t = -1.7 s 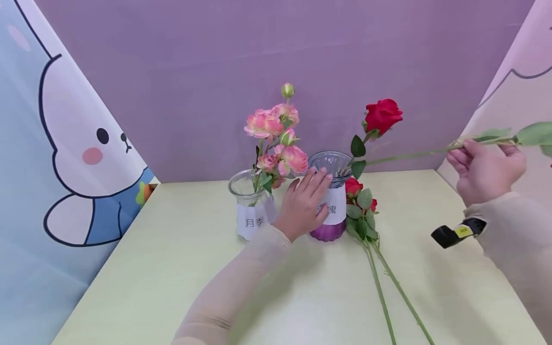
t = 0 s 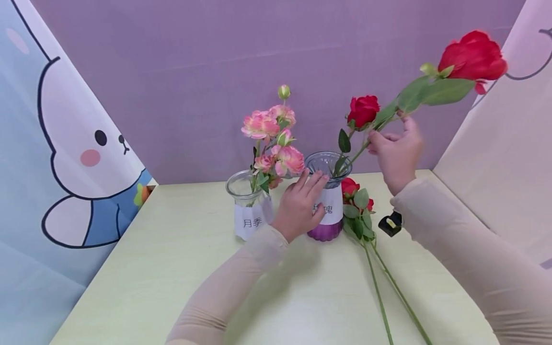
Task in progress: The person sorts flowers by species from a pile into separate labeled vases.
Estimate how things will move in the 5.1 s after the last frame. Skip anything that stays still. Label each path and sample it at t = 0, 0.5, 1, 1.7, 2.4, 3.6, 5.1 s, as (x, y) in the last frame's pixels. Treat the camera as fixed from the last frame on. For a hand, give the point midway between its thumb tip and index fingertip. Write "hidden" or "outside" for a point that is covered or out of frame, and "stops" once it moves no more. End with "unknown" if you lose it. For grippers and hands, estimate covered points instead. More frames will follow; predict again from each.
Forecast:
red rose with leafy stem: (412, 100) (394, 105) (389, 113) (364, 129) (360, 135) (366, 133) (366, 133)
red rose with leafy stem: (362, 236) (362, 236) (362, 236) (362, 236) (362, 236) (362, 235) (429, 197)
right hand: (382, 118) (369, 126) (365, 130) (349, 151) (346, 159) (363, 250) (415, 207)

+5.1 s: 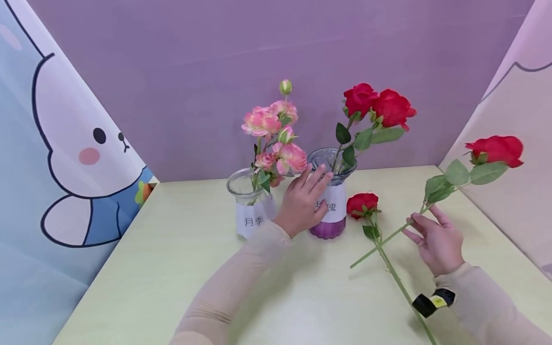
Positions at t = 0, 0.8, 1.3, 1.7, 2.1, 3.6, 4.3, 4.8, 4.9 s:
red rose with leafy stem: (438, 196) (497, 174) (501, 145) (495, 126) (490, 113) (434, 86) (397, 100) (392, 99) (391, 101)
right hand: (422, 206) (476, 177) (481, 142) (477, 123) (458, 114) (387, 119) (369, 133) (361, 137) (362, 137)

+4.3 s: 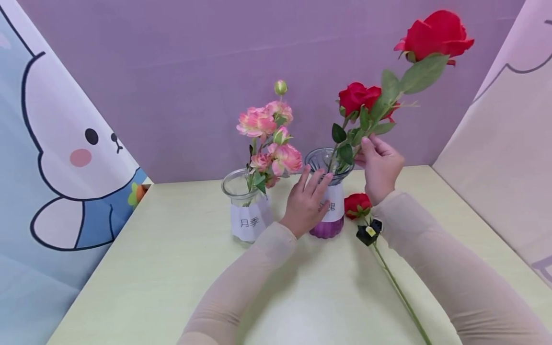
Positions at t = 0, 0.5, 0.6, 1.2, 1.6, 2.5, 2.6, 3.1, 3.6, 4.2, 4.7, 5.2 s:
red rose with leafy stem: (390, 101) (386, 100) (384, 102) (381, 103) (375, 109) (362, 126) (360, 129) (352, 134) (351, 134) (356, 135) stops
right hand: (363, 134) (355, 137) (357, 137) (359, 132) (355, 138) (345, 154) (345, 155) (347, 134) (350, 124) (372, 132) (362, 196) (366, 216)

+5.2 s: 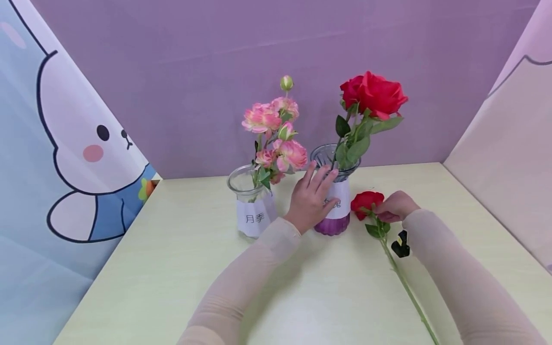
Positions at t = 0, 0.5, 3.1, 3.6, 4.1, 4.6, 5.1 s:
red rose with long stem: (392, 261) (390, 258) hidden hidden hidden (439, 107) (401, 118)

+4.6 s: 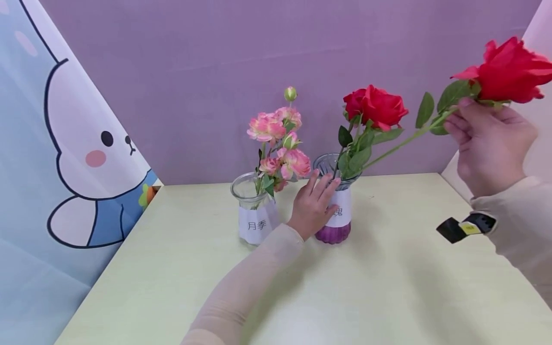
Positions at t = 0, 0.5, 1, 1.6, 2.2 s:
red rose with long stem: (440, 120) (404, 129) (389, 134) (375, 141) (367, 152)
right hand: (462, 95) (423, 106) (397, 117) (374, 128) (364, 141)

